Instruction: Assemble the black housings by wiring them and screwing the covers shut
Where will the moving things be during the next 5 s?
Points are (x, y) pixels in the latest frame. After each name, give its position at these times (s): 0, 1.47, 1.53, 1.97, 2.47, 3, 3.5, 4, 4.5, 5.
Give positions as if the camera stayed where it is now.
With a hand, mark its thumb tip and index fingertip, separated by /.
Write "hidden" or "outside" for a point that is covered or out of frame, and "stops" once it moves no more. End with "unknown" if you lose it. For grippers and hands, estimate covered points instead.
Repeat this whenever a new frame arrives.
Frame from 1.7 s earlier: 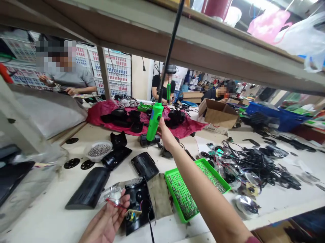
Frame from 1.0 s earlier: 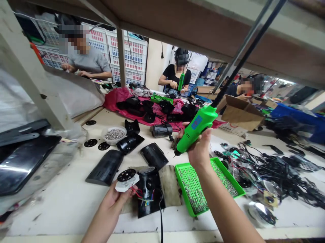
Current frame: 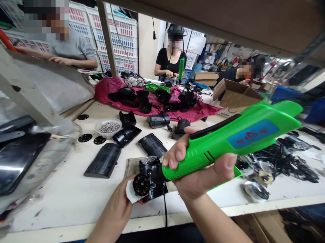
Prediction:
green electric screwdriver: (229, 140) (232, 134) (236, 129) (227, 129) (204, 130) stops
white motor assembly with black disc and wires: (139, 188) hidden hidden outside outside outside outside outside outside outside
left hand: (129, 193)/(135, 178) (125, 191)/(130, 186) (116, 214)/(116, 208) outside outside outside/(113, 241) unknown
right hand: (240, 148)/(188, 132) (232, 139)/(196, 124) (229, 138)/(197, 125) unknown

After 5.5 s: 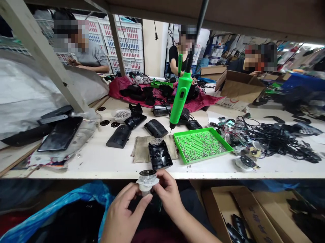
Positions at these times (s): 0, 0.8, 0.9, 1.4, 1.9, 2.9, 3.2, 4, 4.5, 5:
white motor assembly with black disc and wires: (147, 182) (163, 164) (184, 151) (175, 134) (155, 150) stops
black housing base half: (160, 155) (160, 155) (160, 155) (157, 151) (156, 149) (158, 151) (157, 150) (157, 148) stops
left hand: (150, 192)/(147, 191) (152, 178)/(154, 184) (154, 173)/(154, 169) (154, 162)/(153, 160) (152, 161)/(154, 162) (155, 163)/(155, 165) (156, 163)/(153, 164) (154, 161)/(150, 153) (152, 160)/(151, 154) (155, 159)/(156, 159)
right hand: (151, 181)/(152, 180) (169, 163)/(172, 166) (185, 154)/(187, 156) (186, 133)/(185, 132) (162, 148)/(161, 148) (164, 149)/(164, 151) (175, 150)/(174, 145) (162, 158)/(162, 160) (161, 162)/(159, 161) (166, 161)/(164, 152)

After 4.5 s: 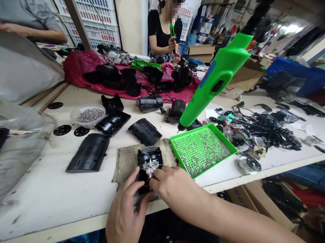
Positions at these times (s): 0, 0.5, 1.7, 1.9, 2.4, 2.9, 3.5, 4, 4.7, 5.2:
left hand: (145, 190)/(143, 182) (149, 190)/(151, 189) (151, 190)/(152, 188) (151, 190)/(152, 189) (150, 189)/(152, 188) (153, 190)/(153, 186) (154, 187)/(155, 186) (155, 189)/(154, 186) (158, 186)/(158, 185) (156, 186)/(157, 183)
right hand: (159, 187)/(155, 187) (166, 187)/(161, 174) (163, 167)/(161, 170) (159, 168)/(158, 170) (155, 172)/(153, 172) (165, 161)/(164, 161) (159, 160)/(160, 164) (179, 193)/(178, 196) (179, 178)/(172, 178) (172, 174)/(169, 178)

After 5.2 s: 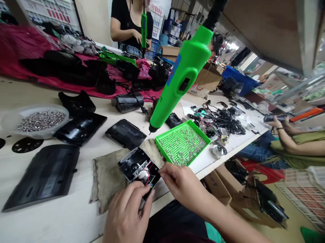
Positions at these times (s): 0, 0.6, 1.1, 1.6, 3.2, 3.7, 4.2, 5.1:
black housing base half: (139, 171) (137, 171) hidden hidden (139, 177) (139, 177) (139, 179) (143, 180)
black housing cover with bracket: (125, 134) (125, 134) (125, 134) (125, 134) (153, 152) (142, 176) (141, 175) (149, 178)
right hand: (163, 174)/(160, 179) (163, 182)/(156, 180) (161, 185)/(154, 180) (167, 179)/(158, 171) (159, 176)/(163, 138) (149, 191)/(156, 158) (147, 191)/(153, 159) (159, 196)/(162, 163)

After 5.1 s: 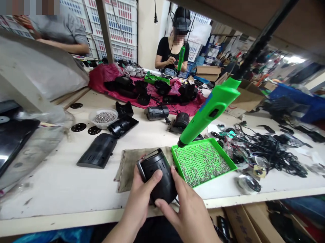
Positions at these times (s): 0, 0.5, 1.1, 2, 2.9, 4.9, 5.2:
black housing base half: (154, 181) (153, 181) (154, 180) (155, 180) (154, 178) (133, 180) (128, 182)
black housing cover with bracket: (158, 177) (158, 175) (160, 175) (161, 175) (161, 174) (143, 177) (134, 179)
left hand: (160, 166)/(148, 156) (164, 164)/(157, 158) (166, 161)/(157, 159) (163, 162)/(156, 159) (164, 160)/(158, 158) (144, 177)/(134, 160) (135, 181)/(127, 163)
right hand: (163, 196)/(172, 168) (153, 203)/(173, 169) (163, 201)/(173, 167) (163, 200)/(175, 168) (161, 196)/(173, 165) (173, 193)/(167, 175) (182, 174)/(173, 171)

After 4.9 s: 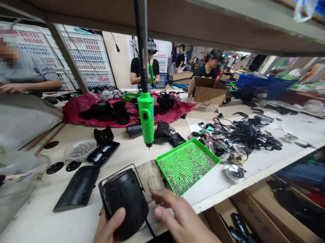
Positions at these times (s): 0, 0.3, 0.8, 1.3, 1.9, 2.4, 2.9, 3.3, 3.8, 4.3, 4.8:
black housing base half: (123, 208) (116, 213) (101, 214) (114, 217) (119, 212) (107, 213) (92, 221) (96, 218) (97, 216) (90, 224) (99, 223)
black housing cover with bracket: (125, 203) (117, 208) (101, 208) (115, 211) (119, 207) (107, 207) (93, 216) (96, 211) (98, 210) (91, 218) (99, 217)
left hand: (125, 203)/(119, 187) (117, 210)/(111, 192) (88, 207)/(98, 190) (105, 214)/(110, 195) (116, 204)/(117, 188) (97, 208)/(103, 194) (89, 217)/(93, 197) (94, 207)/(98, 194) (97, 207)/(101, 194) (90, 219)/(92, 198) (98, 217)/(99, 197)
right hand: (156, 210)/(151, 192) (165, 187)/(157, 185) (157, 191)/(154, 197) (157, 203)/(154, 207) (132, 184)/(129, 188) (135, 182)/(126, 181) (136, 200)/(132, 205) (119, 208)/(114, 214) (131, 217)/(112, 202) (141, 192)/(129, 190) (167, 147)/(165, 131)

